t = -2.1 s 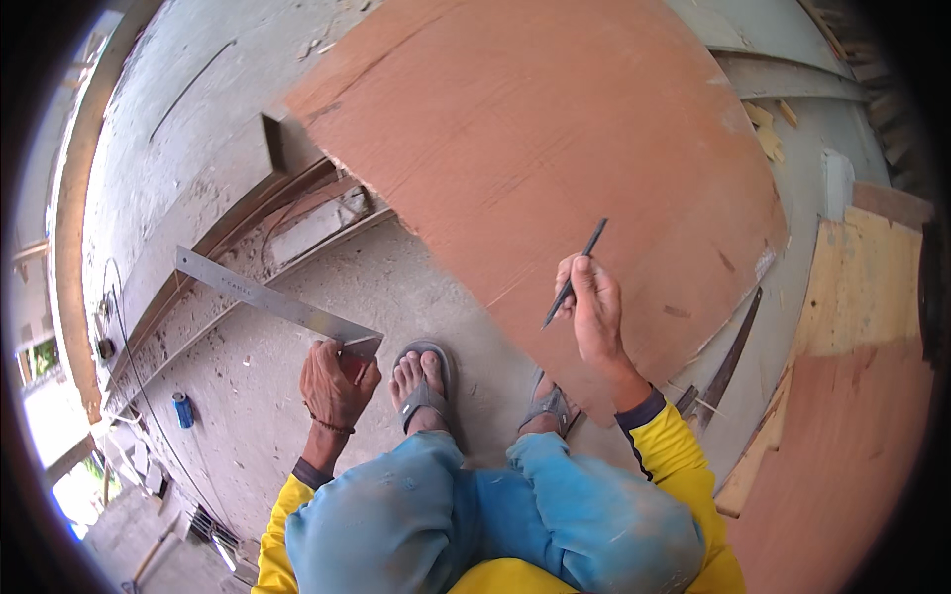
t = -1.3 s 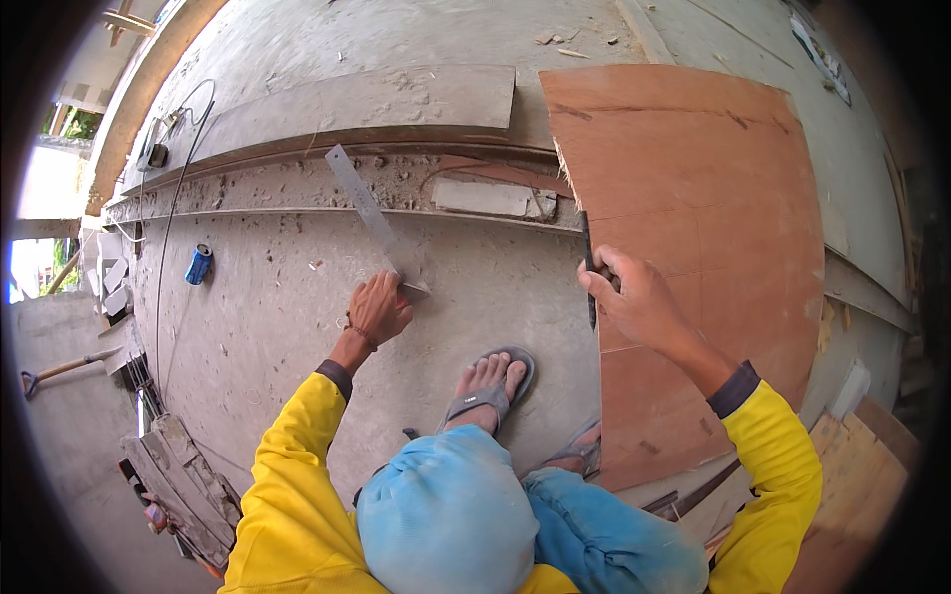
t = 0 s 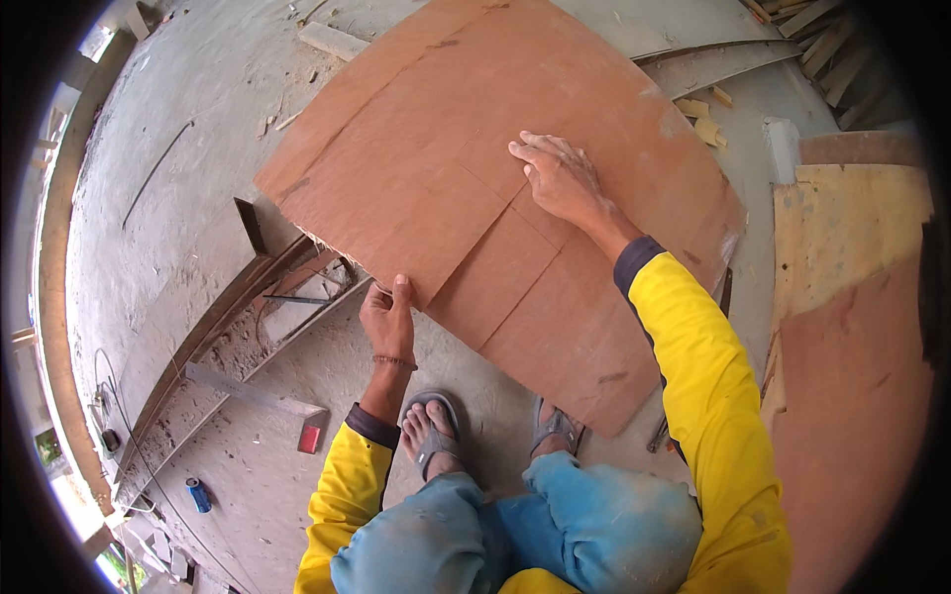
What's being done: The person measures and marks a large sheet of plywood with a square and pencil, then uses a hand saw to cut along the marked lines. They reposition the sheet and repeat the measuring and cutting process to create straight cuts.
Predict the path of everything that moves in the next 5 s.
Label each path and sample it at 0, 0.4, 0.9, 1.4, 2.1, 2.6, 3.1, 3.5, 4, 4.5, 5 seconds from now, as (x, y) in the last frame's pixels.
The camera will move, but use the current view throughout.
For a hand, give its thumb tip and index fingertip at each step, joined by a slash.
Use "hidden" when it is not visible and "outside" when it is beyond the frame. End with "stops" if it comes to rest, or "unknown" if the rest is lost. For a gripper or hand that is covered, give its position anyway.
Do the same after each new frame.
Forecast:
large reddish plywood sheet: (505, 200) (517, 209) (524, 200) (505, 194) (505, 171) (491, 184) (484, 208) (493, 203) (484, 198) (488, 204) (518, 210)
hand saw with orange handle: (725, 297) (725, 297) (725, 297) (725, 297) (725, 297) (710, 388) (739, 406) (748, 236) (529, 216) (531, 253) (532, 259)
left hand: (400, 271)/(406, 288) (388, 262)/(388, 290) (324, 184)/(330, 206) (314, 154)/(305, 164) (314, 109)/(320, 118) (300, 141)/(312, 140) (315, 173)/(323, 190) (301, 179)/(287, 193) (299, 154)/(283, 169) (325, 194)/(311, 207) (375, 191)/(328, 167)
right hand: (535, 167)/(520, 142) (529, 172)/(516, 144) (703, 314)/(712, 291) (640, 445)/(668, 426) (651, 451)/(665, 451) (671, 438)/(687, 424) (719, 435)/(729, 430) (735, 342)/(738, 317) (598, 336)/(592, 318) (595, 373)/(589, 369) (578, 354)/(575, 347)

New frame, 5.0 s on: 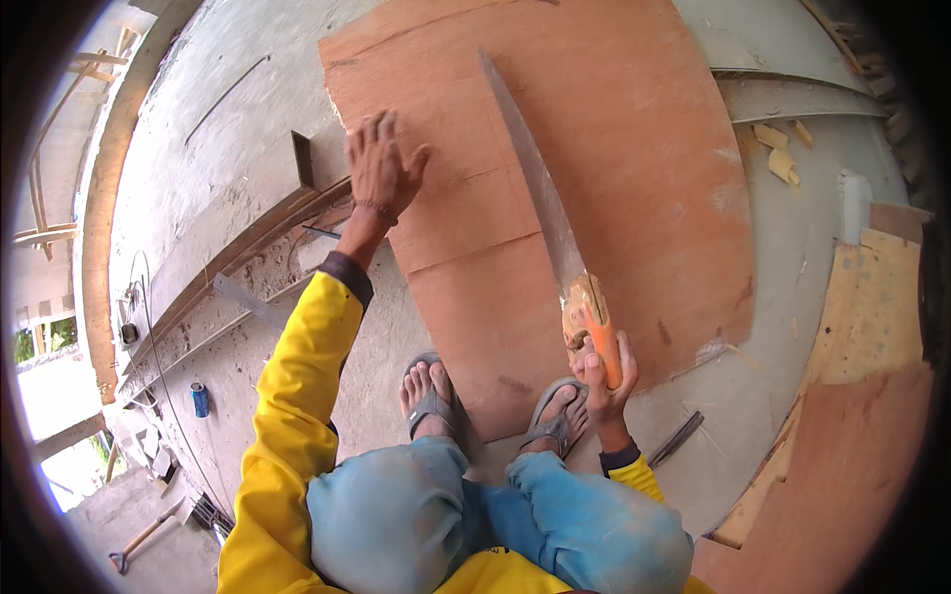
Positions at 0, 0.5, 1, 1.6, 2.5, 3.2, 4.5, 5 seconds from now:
hand saw with orange handle: (556, 238) (558, 239) (550, 219) (543, 217) (543, 224) (549, 231) (548, 240) (569, 306)
left hand: (430, 147)/(388, 116) (465, 124)/(430, 110) (473, 106)/(443, 113) (480, 93)/(445, 108) (481, 94)/(443, 107) (481, 94)/(444, 105) (472, 127)/(445, 110) (478, 126)/(449, 110)
right hand: (591, 353)/(591, 346) (592, 354)/(597, 325) (583, 342)/(600, 289) (577, 339)/(596, 287) (584, 336)/(597, 286) (588, 340)/(600, 292) (581, 363)/(600, 315) (598, 421)/(616, 378)

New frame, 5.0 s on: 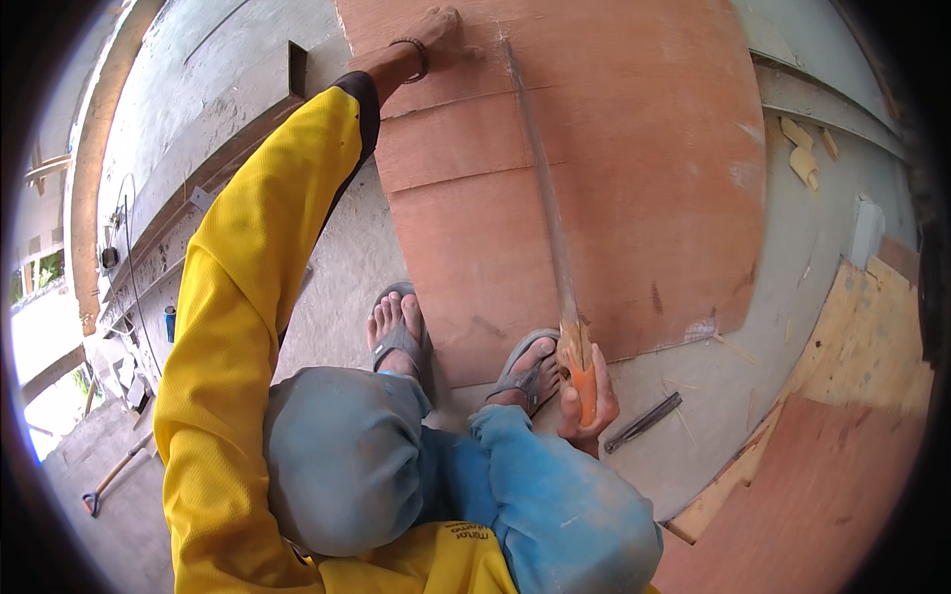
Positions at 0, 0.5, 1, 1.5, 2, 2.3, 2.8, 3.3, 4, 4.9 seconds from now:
hand saw with orange handle: (557, 249) (557, 222) (558, 226) (562, 214) (556, 211) (560, 211) (546, 194) (555, 204) (548, 184) (534, 171)
left hand: (483, 52)/(455, 34) (470, 55)/(446, 21) (476, 56)/(444, 14) (447, 42)/(427, 23) (466, 72)/(448, 26) (469, 75)/(448, 31) (472, 76)/(457, 29) (467, 71)/(447, 29) (456, 50)/(436, 31) (460, 34)/(439, 35)
right hand: (573, 382)/(598, 338) (576, 360)/(602, 314) (571, 346)/(593, 307) (589, 344)/(608, 308) (583, 345)/(597, 306) (586, 343)/(601, 305) (572, 329)/(586, 294) (577, 329)/(588, 294) (566, 305)/(578, 267) (556, 296)/(566, 259)

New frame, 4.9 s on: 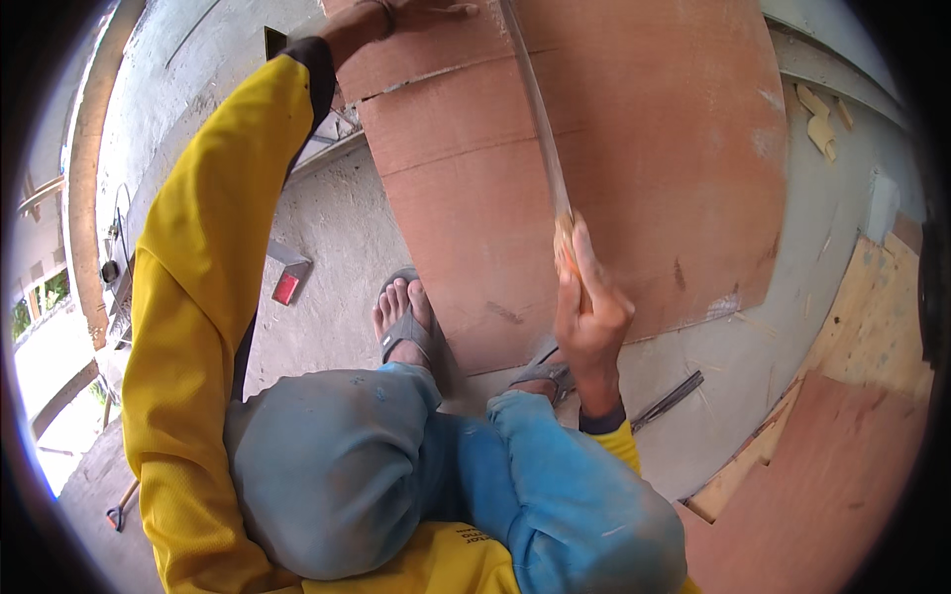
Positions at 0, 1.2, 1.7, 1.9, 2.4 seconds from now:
hand saw with orange handle: (547, 141) (564, 183) (561, 163) (554, 151) (570, 186)
right hand: (576, 278)/(586, 237) (588, 307)/(602, 267) (582, 295)/(595, 254) (580, 280)/(587, 237) (589, 302)/(602, 262)

